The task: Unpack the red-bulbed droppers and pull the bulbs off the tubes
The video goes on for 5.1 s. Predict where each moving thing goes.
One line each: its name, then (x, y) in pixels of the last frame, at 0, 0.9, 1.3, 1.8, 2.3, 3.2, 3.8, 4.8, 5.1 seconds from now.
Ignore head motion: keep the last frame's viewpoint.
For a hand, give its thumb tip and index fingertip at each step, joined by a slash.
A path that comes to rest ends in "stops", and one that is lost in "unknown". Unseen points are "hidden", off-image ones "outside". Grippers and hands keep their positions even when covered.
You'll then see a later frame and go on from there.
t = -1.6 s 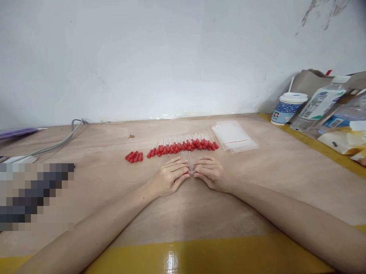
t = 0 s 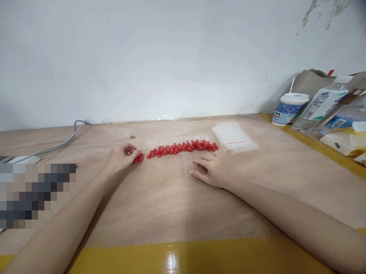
red rubber bulb: (149, 156) (154, 155) (184, 167) (186, 171) (187, 172) (184, 176) (173, 172) (138, 154) (130, 150)
clear glass dropper tube: (156, 146) (162, 147) (195, 167) (192, 170) (192, 172) (189, 176) (197, 168) hidden hidden
left hand: (140, 151)/(136, 151) (157, 156)/(156, 154) (179, 170)/(181, 165) (189, 173)/(193, 168) (187, 174)/(191, 171) (184, 179)/(188, 176) (174, 173)/(178, 171) unknown
right hand: (192, 173)/(194, 165) (203, 163)/(202, 146) (198, 169)/(194, 165) (195, 173)/(191, 168) (195, 174)/(190, 173) (195, 179)/(190, 175) (204, 170)/(198, 167) (195, 170)/(197, 164) (195, 170)/(197, 164)

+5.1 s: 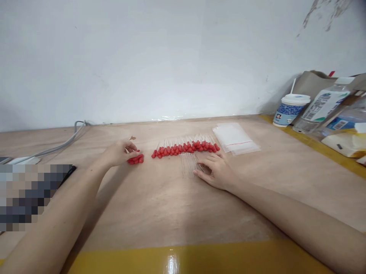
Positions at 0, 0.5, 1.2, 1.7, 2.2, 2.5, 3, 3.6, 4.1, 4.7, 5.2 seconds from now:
red rubber bulb: (154, 155) (155, 154) (178, 160) (185, 169) (188, 172) (188, 173) (187, 177) (185, 179) (144, 146) hidden hidden
clear glass dropper tube: (158, 145) (159, 145) (192, 152) (196, 169) (193, 172) (192, 173) (192, 177) (192, 179) (203, 153) hidden hidden
left hand: (141, 154)/(137, 153) (153, 153)/(148, 153) (172, 162)/(172, 159) (184, 174)/(188, 162) (188, 174)/(192, 168) (187, 176)/(192, 173) (186, 179)/(191, 177) (185, 181)/(188, 180) (145, 148)/(147, 146) (150, 155)/(148, 155) (159, 157)/(154, 151)
right hand: (196, 171)/(198, 165) (197, 168)/(200, 164) (203, 164)/(203, 147) (198, 171)/(195, 169) (194, 174)/(190, 168) (195, 176)/(189, 173) (198, 179)/(191, 176) (203, 179)/(193, 177) (213, 157)/(206, 151) (200, 167)/(200, 163) (197, 176)/(197, 165)

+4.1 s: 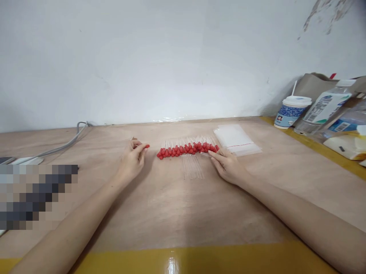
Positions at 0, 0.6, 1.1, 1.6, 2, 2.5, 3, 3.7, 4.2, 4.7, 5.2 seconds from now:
red rubber bulb: hidden hidden hidden (159, 152) (156, 152) (173, 159) (184, 170) (188, 174) (186, 175) (157, 145) (142, 150)
clear glass dropper tube: hidden hidden hidden (163, 144) (163, 143) (189, 154) (195, 170) (194, 173) (192, 175) (202, 155) hidden
left hand: (147, 149)/(149, 147) (152, 156)/(150, 156) (160, 158)/(155, 152) (165, 151)/(160, 152) (160, 148)/(158, 151) (166, 159)/(166, 160) (183, 174)/(186, 164) (191, 177)/(194, 171) (187, 177)/(190, 176) (157, 149)/(160, 145) (148, 153)/(142, 149)
right hand: (214, 158)/(207, 152) (201, 169)/(201, 164) (199, 178)/(198, 166) (199, 175)/(199, 165) (200, 175)/(199, 165) (203, 172)/(202, 151) (200, 172)/(196, 170) (194, 175)/(191, 174) (199, 176)/(195, 176) (211, 159)/(205, 155) (204, 167)/(205, 165)

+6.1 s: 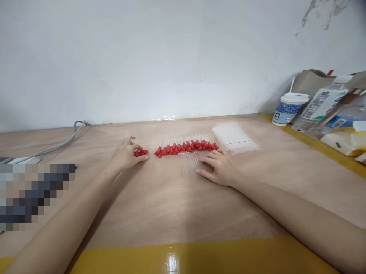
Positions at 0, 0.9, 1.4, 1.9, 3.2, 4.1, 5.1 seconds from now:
red rubber bulb: (157, 154) (157, 152) (171, 155) (185, 167) (187, 172) (186, 173) (128, 148)
clear glass dropper tube: hidden (162, 143) (185, 149) (196, 168) (192, 172) (194, 173) (201, 159)
left hand: (148, 156)/(143, 151) (161, 152)/(155, 151) (166, 156)/(164, 156) (185, 175)/(187, 164) (187, 174)/(191, 172) (185, 175)/(190, 174) (137, 150)/(135, 149)
right hand: (198, 172)/(199, 163) (199, 172)/(198, 161) (202, 166)/(203, 146) (199, 170)/(196, 168) (196, 173)/(194, 172) (205, 172)/(199, 169) (206, 161)/(206, 161)

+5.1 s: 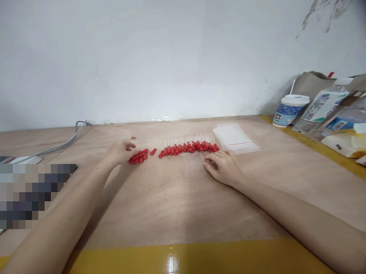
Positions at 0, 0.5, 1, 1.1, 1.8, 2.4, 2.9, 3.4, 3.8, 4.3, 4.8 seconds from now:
red rubber bulb: (153, 151) (153, 151) (153, 151) (152, 149) (182, 166) (183, 167) (187, 171) (187, 175) (184, 176) (138, 140) (136, 145)
clear glass dropper tube: (161, 143) (161, 143) (161, 143) (162, 143) (194, 165) (193, 167) (192, 170) (192, 174) (192, 175) (207, 155) hidden
left hand: (138, 150)/(136, 149) (136, 144)/(135, 145) (154, 150)/(150, 151) (152, 147)/(148, 149) (181, 169)/(180, 166) (185, 172)/(187, 165) (188, 173)/(191, 169) (186, 177)/(191, 174) (181, 176)/(186, 175) (140, 143)/(141, 139) (140, 149)/(136, 145)
right hand: (207, 162)/(206, 162) (203, 166)/(205, 163) (208, 159)/(205, 159) (208, 159)/(205, 158) (201, 168)/(198, 162) (198, 169)/(195, 166) (193, 173)/(189, 169) (195, 177)/(191, 175) (203, 175)/(196, 173) (214, 159)/(210, 156) (202, 167)/(204, 164)

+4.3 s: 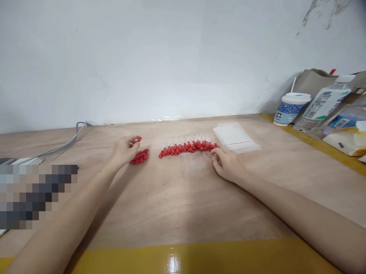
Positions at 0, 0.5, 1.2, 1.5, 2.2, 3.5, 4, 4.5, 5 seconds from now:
red rubber bulb: hidden hidden (161, 155) (162, 153) (176, 160) (188, 173) (185, 175) (165, 155) (150, 153)
clear glass dropper tube: hidden hidden hidden (166, 144) (190, 154) (192, 173) (190, 174) (203, 155) (207, 157)
left hand: (140, 143)/(141, 139) (141, 149)/(136, 146) (158, 151)/(155, 150) (166, 153)/(162, 152) (170, 163)/(170, 161) (189, 176)/(192, 172) (185, 176)/(189, 175) (165, 157)/(166, 156) (151, 152)/(152, 153)
right hand: (214, 158)/(210, 156) (203, 167)/(205, 164) (202, 166)/(203, 159) (202, 166)/(203, 160) (203, 167)/(201, 150) (195, 175)/(191, 175) (197, 176)/(193, 176) (211, 158)/(207, 157) (216, 160)/(214, 160)

